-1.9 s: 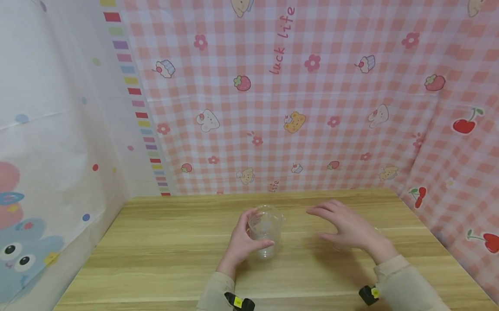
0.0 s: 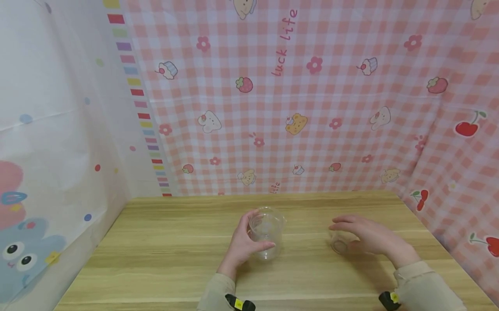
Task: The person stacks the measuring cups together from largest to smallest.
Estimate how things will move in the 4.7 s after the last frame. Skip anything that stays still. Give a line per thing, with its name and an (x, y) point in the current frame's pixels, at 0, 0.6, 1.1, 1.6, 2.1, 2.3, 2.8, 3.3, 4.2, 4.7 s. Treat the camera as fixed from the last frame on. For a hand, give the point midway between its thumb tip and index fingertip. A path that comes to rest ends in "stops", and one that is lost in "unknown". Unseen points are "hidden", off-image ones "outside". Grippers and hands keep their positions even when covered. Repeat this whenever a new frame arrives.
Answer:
medium clear plastic measuring cup: (342, 239) (342, 239) (341, 240) (335, 238) (327, 237) (323, 236) (317, 231) (313, 227) (308, 220) (306, 216)
right hand: (335, 233) (335, 234) (333, 233) (328, 230) (322, 228) (320, 228) (315, 224) (313, 221) (311, 214) (309, 212)

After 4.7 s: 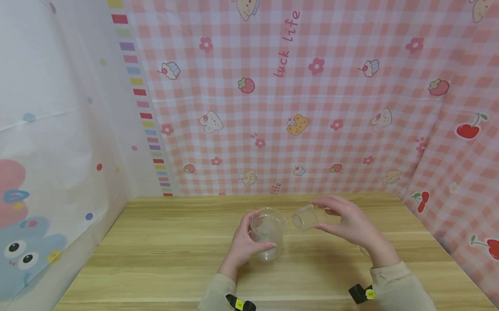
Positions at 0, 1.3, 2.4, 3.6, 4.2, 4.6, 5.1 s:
medium clear plastic measuring cup: (307, 217) (292, 210) (275, 214) (267, 223) (265, 226) stops
right hand: (310, 213) (295, 205) (276, 208) (268, 218) (266, 220) (263, 221) (262, 223)

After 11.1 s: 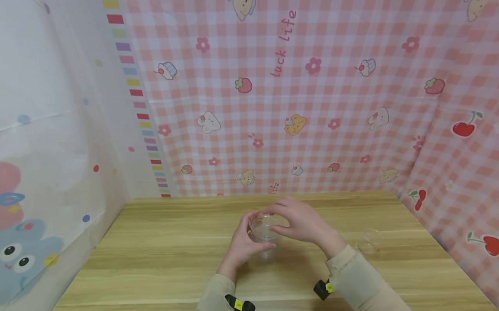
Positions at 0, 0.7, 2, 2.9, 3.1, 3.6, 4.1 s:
right hand: (264, 218) (275, 217) (305, 221) (324, 226) (328, 226) (340, 226) (350, 228)

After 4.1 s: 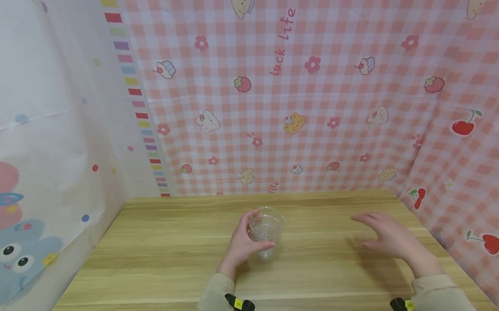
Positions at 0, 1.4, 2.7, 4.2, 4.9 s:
small clear plastic measuring cup: (368, 242) (369, 239) (363, 239) (340, 236) (328, 233)
right hand: (349, 227) (356, 231) (353, 232) (332, 228) (321, 226)

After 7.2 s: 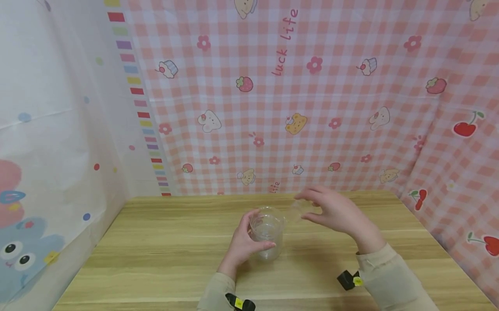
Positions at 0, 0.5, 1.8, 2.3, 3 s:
small clear plastic measuring cup: (299, 210) (287, 209) (272, 217) (267, 222) (265, 225)
right hand: (296, 205) (285, 205) (270, 212) (268, 216) (264, 221)

